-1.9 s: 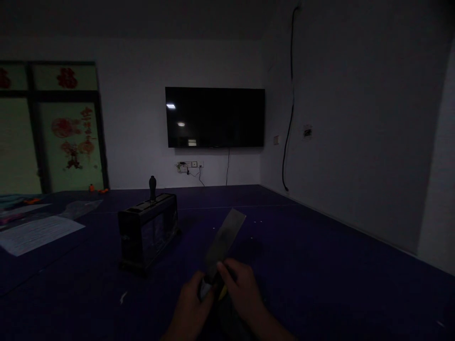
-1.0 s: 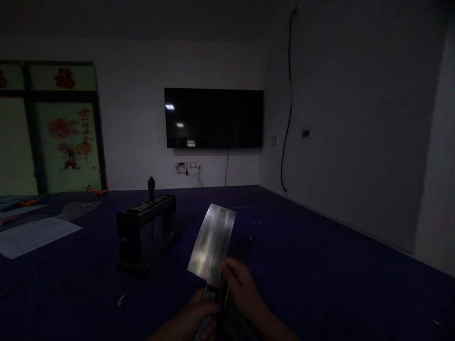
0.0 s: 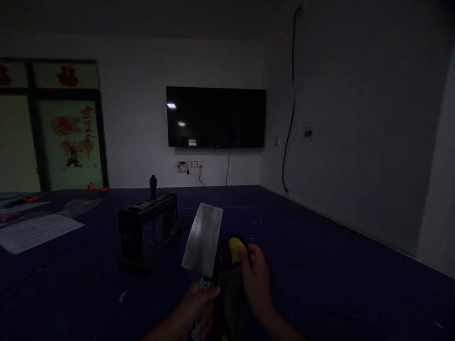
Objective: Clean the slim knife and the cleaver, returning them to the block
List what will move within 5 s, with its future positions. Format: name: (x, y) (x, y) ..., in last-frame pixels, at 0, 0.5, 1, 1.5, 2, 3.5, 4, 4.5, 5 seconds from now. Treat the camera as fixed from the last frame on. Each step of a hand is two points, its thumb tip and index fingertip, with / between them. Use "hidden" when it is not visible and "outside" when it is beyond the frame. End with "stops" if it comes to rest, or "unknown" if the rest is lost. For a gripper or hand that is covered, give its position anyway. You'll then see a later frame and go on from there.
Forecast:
steel cleaver: (203, 244) (206, 244) (205, 242) (205, 242) (208, 241) (210, 242) stops
gray and yellow cloth: (232, 282) (225, 283) (223, 272) (223, 273) (225, 273) (225, 273) (224, 284) stops
left hand: (219, 285)/(216, 304) (220, 287)/(220, 307) (220, 290)/(218, 308) (220, 291)/(220, 303) (222, 292)/(221, 305) (221, 302)/(218, 312) (223, 304)/(218, 312) (222, 305)/(219, 309) (224, 308)/(214, 320)
right hand: (242, 249)/(241, 250) (220, 273)/(217, 270) (213, 300)/(196, 280) (211, 299)/(195, 277) (212, 299)/(198, 279) (223, 292)/(202, 282) (223, 283)/(203, 272) (220, 283)/(204, 273) (224, 273)/(210, 264)

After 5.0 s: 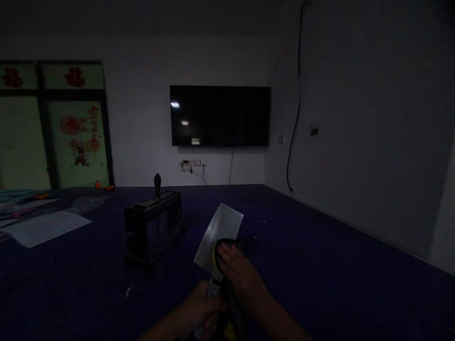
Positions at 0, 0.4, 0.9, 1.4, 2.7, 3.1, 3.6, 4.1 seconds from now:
steel cleaver: (216, 239) (217, 240) (222, 247) (225, 251) (221, 248) (224, 242) (225, 241) (223, 255)
gray and yellow cloth: (229, 284) (230, 287) (237, 283) (241, 278) (237, 287) (231, 283) (231, 283) (241, 288)
left hand: (228, 306)/(217, 317) (229, 308)/(214, 321) (230, 314)/(217, 320) (226, 318)/(219, 322) (229, 313)/(217, 322) (228, 312)/(224, 316) (234, 308)/(228, 313) (233, 315)/(221, 325)
right hand: (227, 272)/(213, 262) (230, 269)/(216, 260) (240, 259)/(226, 249) (253, 252)/(237, 237) (240, 263)/(224, 253) (225, 282)/(208, 273) (220, 280)/(205, 269) (241, 260)/(222, 246)

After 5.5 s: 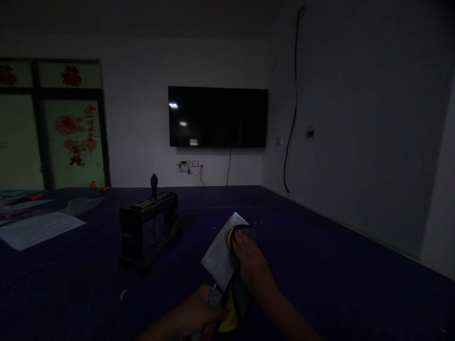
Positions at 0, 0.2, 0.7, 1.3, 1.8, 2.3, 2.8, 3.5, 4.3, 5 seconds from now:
steel cleaver: (224, 254) (224, 254) (224, 234) (229, 240) (231, 238) (233, 232) (242, 229) (233, 234) (230, 256) (211, 244)
gray and yellow cloth: (240, 284) (239, 284) (230, 281) (230, 269) (229, 275) (232, 282) (236, 290) (230, 280) (246, 281) (228, 292)
left hand: (227, 317)/(218, 323) (228, 318)/(217, 325) (228, 314)/(221, 319) (226, 315)/(227, 312) (229, 313)/(224, 323) (230, 315)/(221, 326) (229, 319)/(223, 326) (230, 311)/(217, 325) (231, 321)/(220, 328) (223, 297)/(222, 301)
right hand: (246, 255)/(230, 241) (246, 257)/(231, 242) (234, 271)/(215, 258) (217, 293)/(199, 277) (221, 285)/(204, 267) (223, 276)/(210, 256) (227, 264)/(215, 246) (222, 276)/(207, 258) (246, 240)/(243, 225) (233, 270)/(215, 253)

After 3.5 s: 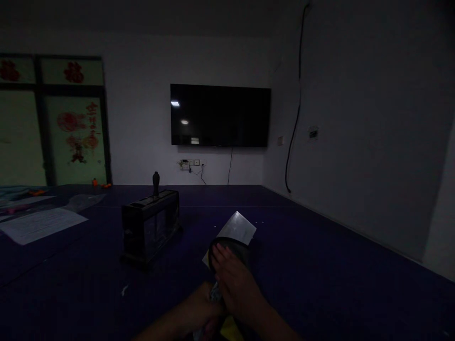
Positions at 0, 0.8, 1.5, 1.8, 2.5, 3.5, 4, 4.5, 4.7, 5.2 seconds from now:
steel cleaver: (234, 233) (231, 256) (212, 243) (206, 240) (208, 242) (208, 241) (207, 241) (215, 240) stops
gray and yellow cloth: (231, 279) (247, 280) (229, 291) (224, 295) (228, 294) (224, 290) (225, 295) (224, 289) (223, 287) (227, 292)
left hand: (231, 310)/(217, 324) (232, 320)/(221, 326) (224, 295)/(223, 299) (222, 286)/(217, 303) (223, 294)/(222, 301) unknown
right hand: (223, 274)/(208, 256) (248, 240)/(245, 225) (234, 269)/(217, 252) (220, 278)/(206, 270) (225, 273)/(212, 267) (208, 294)/(195, 282) (221, 277)/(206, 268) (209, 289)/(196, 281) (212, 287)/(197, 279) (228, 268)/(213, 259)

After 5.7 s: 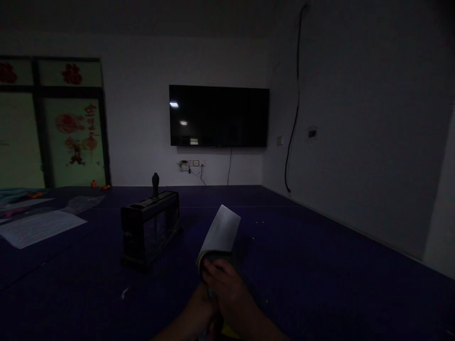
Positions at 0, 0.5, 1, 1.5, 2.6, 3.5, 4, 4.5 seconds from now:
steel cleaver: (218, 241) (214, 240) (223, 240) (222, 240) (222, 238) (218, 247) (222, 251) (222, 251)
gray and yellow cloth: (225, 289) (226, 294) (225, 289) (224, 286) (226, 287) (231, 289) (233, 289) (234, 290)
left hand: (231, 297)/(228, 299) (227, 300)/(220, 315) (230, 301)/(226, 312) (236, 302)/(233, 300) (233, 308)/(225, 316) (228, 304)/(224, 312) (233, 312)/(226, 319) (233, 310)/(226, 315)
right hand: (211, 285)/(197, 275) (225, 274)/(209, 260) (218, 279)/(202, 264) (214, 282)/(197, 267) (231, 268)/(216, 250) (239, 265)/(224, 246) (239, 264)/(225, 245) (242, 262)/(227, 243)

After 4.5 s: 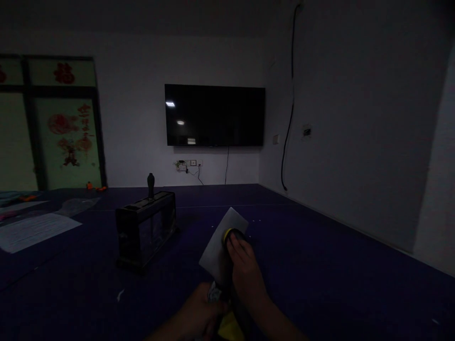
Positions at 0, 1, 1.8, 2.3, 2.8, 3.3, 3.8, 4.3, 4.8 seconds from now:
steel cleaver: (219, 249) (223, 252) (228, 252) (225, 251) (231, 255) (234, 256) (236, 258) (222, 248) (190, 173)
gray and yellow cloth: (231, 288) (233, 286) (237, 285) (241, 282) (243, 282) (246, 281) (247, 282) (240, 284) (241, 297)
left hand: (230, 307)/(223, 312) (233, 313)/(227, 315) (229, 318)/(226, 317) (229, 310)/(223, 315) (229, 321)/(228, 318) (226, 320)/(227, 319) (228, 323)/(230, 322) (230, 303)/(224, 308) (158, 198)/(153, 198)
right hand: (239, 260)/(224, 241) (240, 257)/(226, 237) (246, 253)/(232, 234) (253, 249)/(243, 231) (252, 248)/(240, 230) (257, 245)/(246, 226) (259, 246)/(249, 225) (251, 253)/(238, 236) (243, 262)/(225, 251)

